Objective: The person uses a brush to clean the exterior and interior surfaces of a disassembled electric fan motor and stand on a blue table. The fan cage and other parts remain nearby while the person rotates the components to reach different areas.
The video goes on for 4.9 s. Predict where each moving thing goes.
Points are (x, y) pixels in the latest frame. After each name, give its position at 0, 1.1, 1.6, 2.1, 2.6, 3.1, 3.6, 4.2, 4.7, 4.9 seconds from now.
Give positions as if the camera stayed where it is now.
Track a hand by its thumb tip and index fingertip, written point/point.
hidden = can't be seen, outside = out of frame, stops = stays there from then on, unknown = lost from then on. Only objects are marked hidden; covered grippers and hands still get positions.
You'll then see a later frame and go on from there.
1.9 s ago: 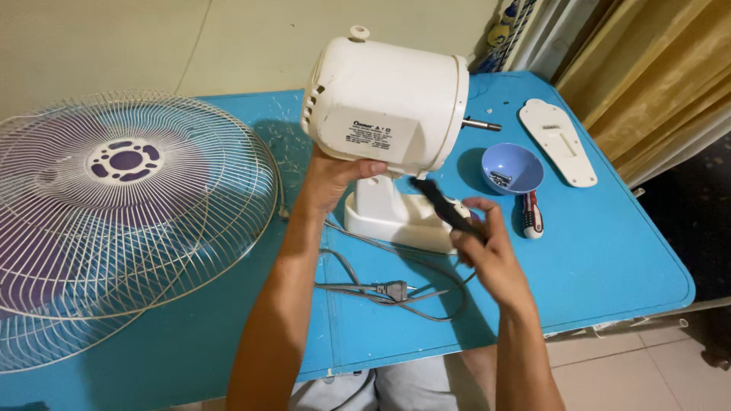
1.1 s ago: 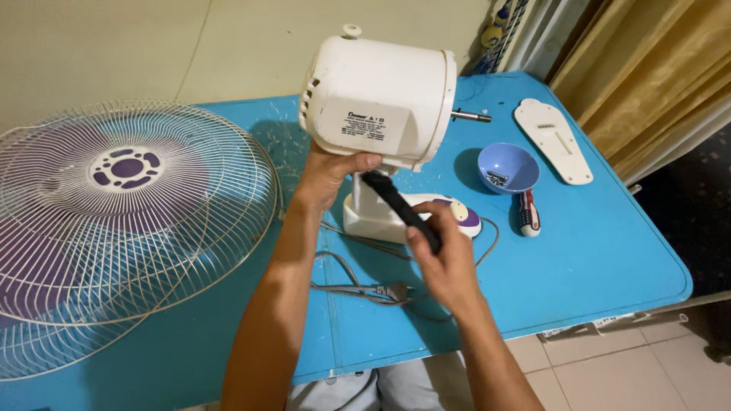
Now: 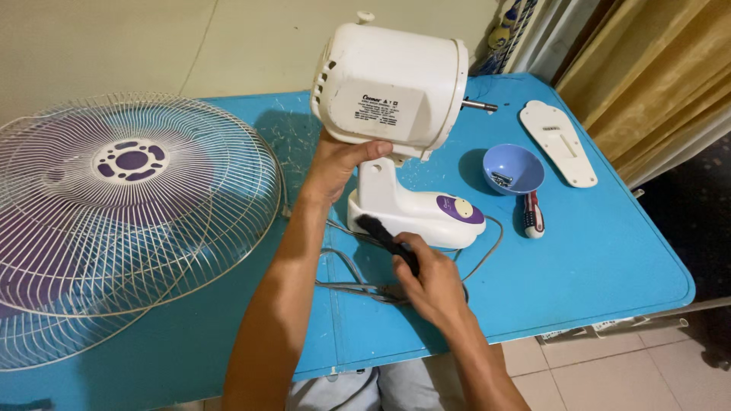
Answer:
white fan motor with stand: (391, 119) (399, 124) (400, 123) (402, 127) stops
black cleaning brush: (388, 242) (452, 244) (463, 254) (503, 232) (493, 200) (443, 196) (438, 207) (394, 245) (435, 255) (397, 248)
left hand: (385, 149)/(381, 118) (394, 154)/(387, 119) (397, 159)/(390, 124) (399, 163)/(392, 129) stops
right hand: (394, 255)/(398, 232) (468, 258)/(470, 246) (492, 262)/(491, 256) (518, 247)/(518, 242) (501, 203)/(502, 202) (462, 203)/(459, 198) (454, 229)/(452, 216) (394, 261)/(394, 239) (432, 265)/(433, 248) (408, 258)/(408, 242)

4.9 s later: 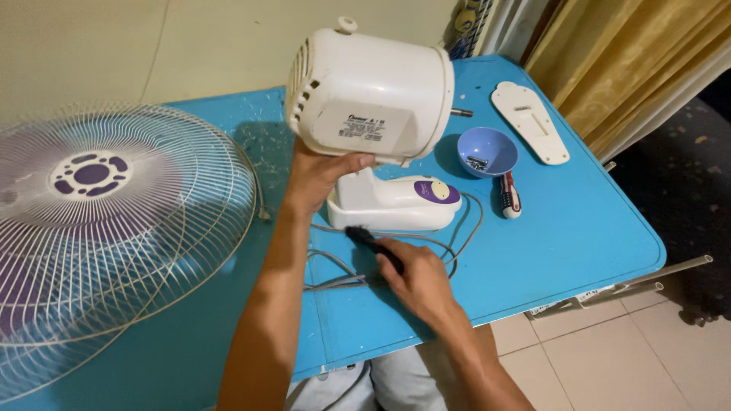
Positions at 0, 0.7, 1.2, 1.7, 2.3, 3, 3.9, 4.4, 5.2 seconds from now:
white fan motor with stand: (371, 126) (367, 124) (369, 125) (373, 122) (398, 122) (425, 112) (350, 140) (341, 145) (350, 140)
black cleaning brush: (376, 248) (449, 235) (465, 143) hidden hidden hidden (377, 128) (384, 118) (522, 105)
blue bowl of screws: (488, 151) (488, 151) (488, 151) (488, 151) (488, 151) (488, 151) (488, 151) (488, 151) (481, 130)
left hand: (371, 161)/(362, 129) (366, 161)/(356, 126) (367, 160)/(357, 123) (368, 158)/(360, 118) (387, 155)/(352, 77) (421, 115)/(392, 61) (329, 107)/(334, 112) (321, 113)/(325, 123) (329, 109)/(334, 117)
right hand: (387, 257)/(386, 241) (459, 243)/(461, 228) (453, 175)/(458, 151) (419, 160)/(416, 115) (439, 164)/(428, 122) (479, 135)/(449, 114) (359, 112)/(358, 110) (350, 116)/(351, 114) (489, 137)/(505, 120)

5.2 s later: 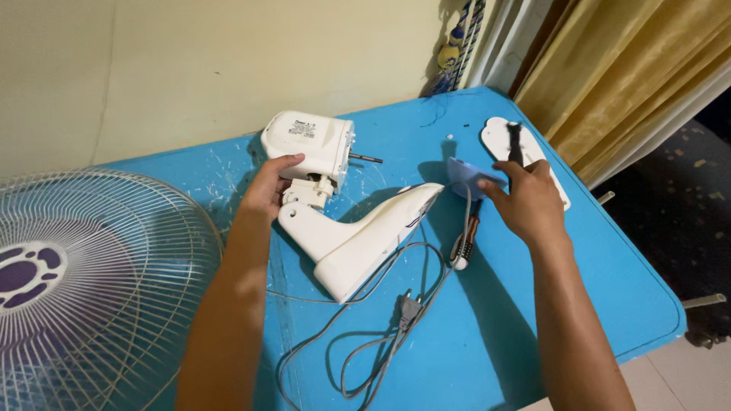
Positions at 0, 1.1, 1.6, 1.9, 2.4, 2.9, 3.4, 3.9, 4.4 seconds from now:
white fan motor with stand: (326, 188) (351, 182) (398, 169) (410, 160) (424, 154) (437, 148) stops
black cleaning brush: (515, 151) (554, 234) (574, 262) (579, 184) (524, 143) (550, 124) (522, 219) (467, 256) (472, 244)
blue bowl of screws: (469, 179) (548, 235) (563, 259) (562, 251) stops
grey power cord with plug: (400, 322) (400, 322) (400, 322) (400, 322) (400, 322) (400, 322) (400, 322) (400, 322) (426, 303)
left hand: (299, 158)/(306, 163) (331, 141)/(332, 144) (389, 116)/(389, 125) (407, 104)/(404, 115) (408, 107)/(404, 114) (424, 141)/(389, 111) (416, 348)/(396, 287) (381, 279)/(361, 226) (463, 289)/(441, 269)
right hand: (479, 187)/(497, 166) (540, 272)/(544, 262) (559, 304)/(566, 286) (540, 246)/(556, 213) (522, 180)/(516, 163) (527, 174)/(534, 147) (503, 269)/(509, 243) (447, 303)/(455, 270) (465, 283)/(464, 259)

